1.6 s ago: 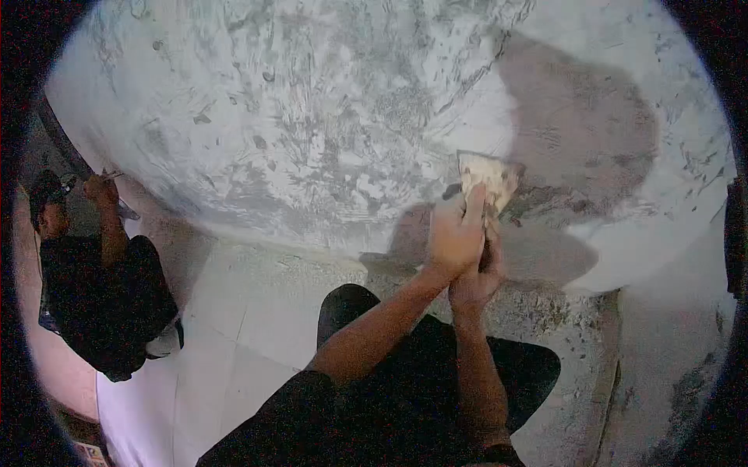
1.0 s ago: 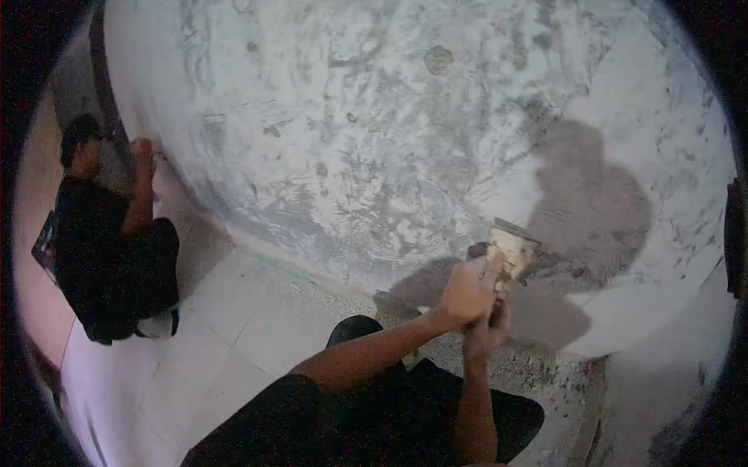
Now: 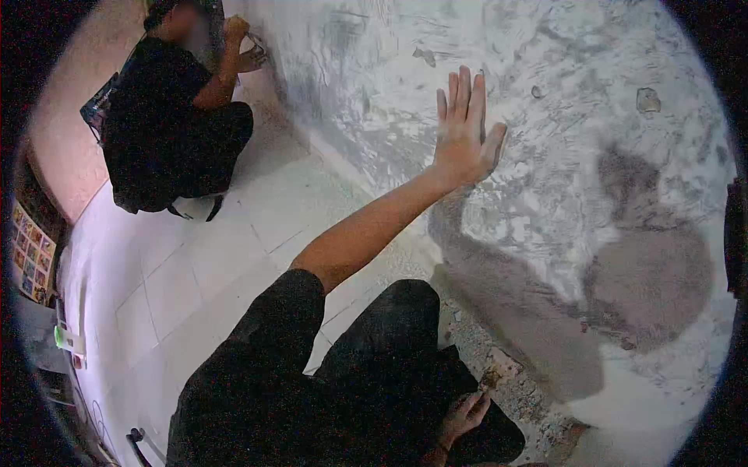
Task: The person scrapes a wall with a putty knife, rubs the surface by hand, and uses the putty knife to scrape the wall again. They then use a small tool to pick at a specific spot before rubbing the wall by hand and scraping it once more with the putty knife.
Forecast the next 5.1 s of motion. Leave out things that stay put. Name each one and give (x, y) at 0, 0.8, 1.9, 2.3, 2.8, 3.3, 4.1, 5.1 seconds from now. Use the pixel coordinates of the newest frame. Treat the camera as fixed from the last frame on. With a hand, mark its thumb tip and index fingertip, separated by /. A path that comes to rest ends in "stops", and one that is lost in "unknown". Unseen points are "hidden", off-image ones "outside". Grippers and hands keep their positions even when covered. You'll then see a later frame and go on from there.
metal putty knife: (494, 374) (554, 264) (389, 157) (405, 132) (418, 129) (481, 297) (514, 388) (520, 408)
wooden putty knife handle: hidden hidden hidden (467, 87) hidden hidden hidden (487, 414)
left hand: (501, 126)/(474, 79) (489, 131)/(485, 91) (335, 163)/(356, 139) (371, 173)/(404, 156) (362, 139)/(411, 126) (509, 286)/(515, 293) (560, 377)/(569, 357) (548, 341)/(577, 345)
right hand: (480, 395)/(489, 387) (533, 305)/(550, 292) (437, 158)/(436, 141) (411, 124)/(423, 120) (423, 107)/(426, 102) (460, 298)/(465, 289) (513, 390)/(500, 394) (506, 408)/(515, 403)

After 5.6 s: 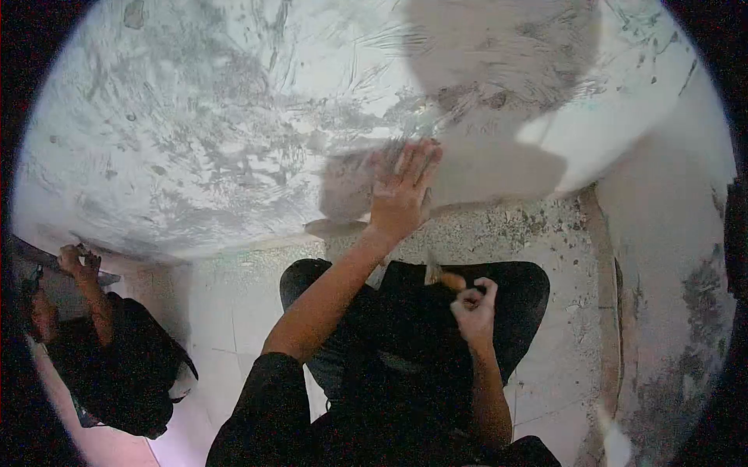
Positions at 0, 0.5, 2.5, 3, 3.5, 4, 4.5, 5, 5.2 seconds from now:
metal putty knife: (438, 276) (422, 248) (525, 113) (479, 115) (495, 117) (533, 109) (490, 126) (528, 100) (520, 114)
wooden putty knife handle: (452, 281) (447, 226) hidden hidden hidden hidden hidden hidden hidden
left hand: (428, 187)/(438, 151) (429, 177)/(428, 149) (402, 226)/(398, 215) (401, 224)/(395, 216) (406, 228)/(399, 222) stops
right hand: (455, 304)/(471, 281) (439, 229)/(454, 231) (637, 129)/(599, 135) (530, 101)/(533, 122) (569, 79)/(558, 113) (633, 120)/(607, 133) (552, 135)/(532, 121) (606, 113)/(578, 105) (577, 104)/(568, 99)

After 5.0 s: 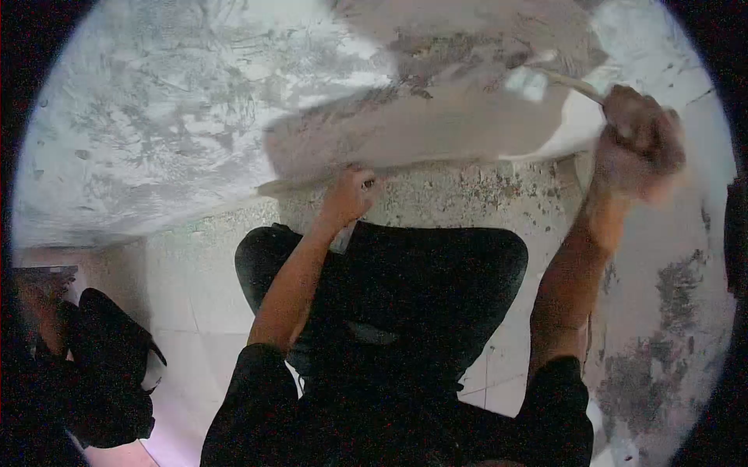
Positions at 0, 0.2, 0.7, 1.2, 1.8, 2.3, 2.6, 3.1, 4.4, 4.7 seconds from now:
metal putty knife: (570, 83) (552, 93) (538, 104) (559, 99) (592, 118) (563, 123) (592, 120) (626, 113) (569, 116) (588, 129)
left hand: (381, 185)/(370, 183) (380, 188)/(371, 182) (380, 185)/(371, 179) (383, 181)/(373, 171) (382, 181)/(374, 172) (386, 180)/(378, 173) (385, 181)/(378, 174) (381, 178)/(376, 171) (414, 214)/(394, 180) (418, 223)/(400, 189)
right hand: (653, 131)/(629, 111) (624, 107)/(609, 94) (624, 147)/(620, 137) (622, 155)/(628, 135) (624, 165)/(612, 150) (582, 152)/(584, 145) (563, 161)/(571, 138) (580, 144)/(590, 121) (573, 170)/(585, 135) (579, 143)/(565, 122)

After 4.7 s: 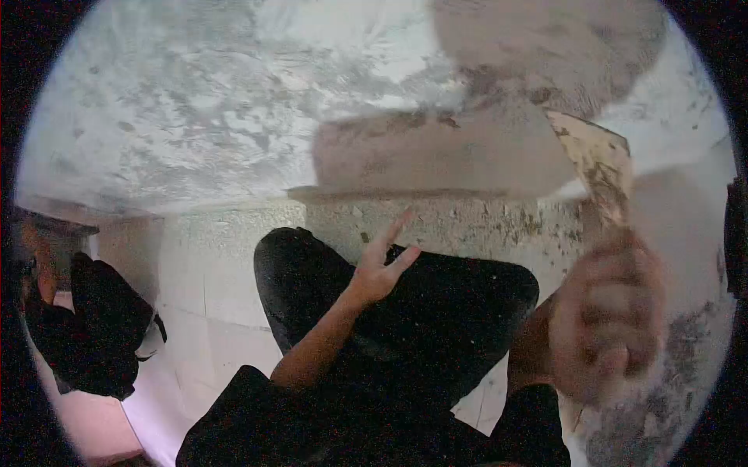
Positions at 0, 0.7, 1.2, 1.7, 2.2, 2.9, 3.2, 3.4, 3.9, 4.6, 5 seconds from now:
metal putty knife: (600, 169) (547, 149) (468, 141) (443, 129) (414, 133) (379, 232) (396, 191) (380, 225) (407, 271) (396, 309) (339, 295)
left hand: (415, 249)/(405, 212) (408, 241)/(398, 213) (395, 234)/(387, 209) (389, 235)/(383, 208) (370, 224)/(364, 199) (289, 225)/(299, 206) (265, 234)/(277, 208) (276, 236)/(289, 209) (415, 285)/(417, 262) (402, 311)/(384, 312) (337, 279)/(334, 291)
right hand: (587, 183)/(577, 161) (552, 161)/(554, 138) (503, 179)/(503, 170) (435, 212)/(435, 174) (388, 237)/(386, 219) (368, 288)/(378, 281) (360, 303)/(370, 296) (355, 293)/(366, 284) (454, 233)/(448, 257) (479, 206)/(468, 224) (475, 194)/(471, 202)

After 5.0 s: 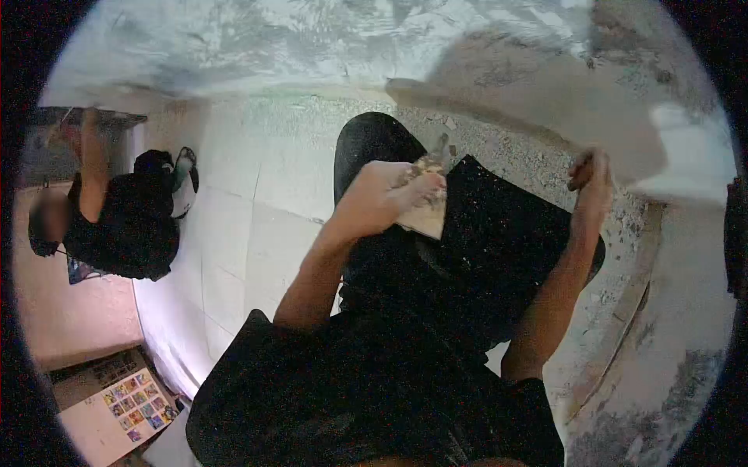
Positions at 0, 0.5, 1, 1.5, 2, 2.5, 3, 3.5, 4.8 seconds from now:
metal putty knife: (427, 198) (485, 178) (552, 117) (556, 88) (549, 39) (588, 34) (588, 57) (586, 78) hidden
wooden putty knife handle: (580, 175) (511, 149) stops
left hand: (434, 177)/(419, 193) (492, 144)/(490, 159) (552, 97)/(558, 119) (554, 61)/(561, 83) (534, 29)/(544, 44) (555, 34)/(553, 27) (549, 31)/(546, 25) (564, 76)/(563, 61) (570, 47)/(562, 43)
right hand: (595, 150)/(586, 157) (509, 218)/(531, 187) (582, 157)/(578, 141) (599, 98)/(584, 89) (596, 53)/(590, 36) (608, 49)/(598, 26) (600, 46)/(597, 35) (605, 91)/(591, 63) (607, 72)/(605, 64)

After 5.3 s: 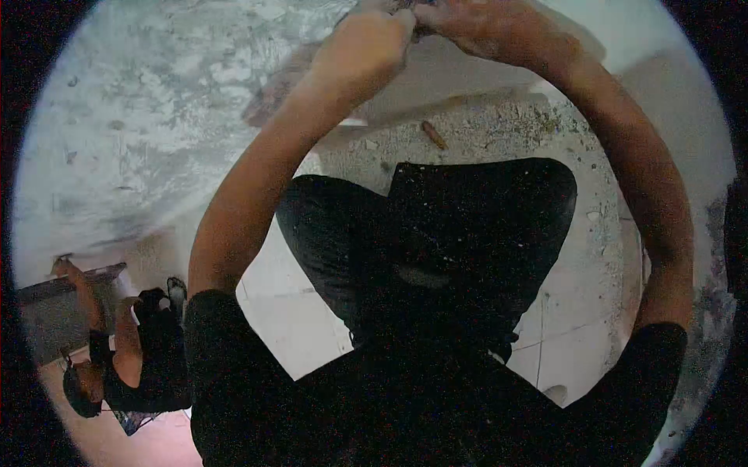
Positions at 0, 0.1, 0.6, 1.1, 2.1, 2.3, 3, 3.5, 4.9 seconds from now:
metal putty knife: (414, 21) hidden hidden hidden (405, 30) (410, 26) (418, 45) (440, 53) hidden
left hand: (389, 37)/(388, 25) (380, 43)/(381, 26) (394, 35)/(394, 18) (377, 17)/(364, 12) (382, 44)/(381, 29) (382, 48)/(381, 28) (394, 59)/(394, 45) (415, 62)/(414, 51) outside
right hand: (447, 27)/(428, 15) (452, 32)/(432, 16) (451, 37)/(434, 25) (435, 13)/(413, 1) (441, 33)/(415, 18) (455, 42)/(418, 15) (455, 51)/(425, 31) (470, 57)/(443, 39) outside

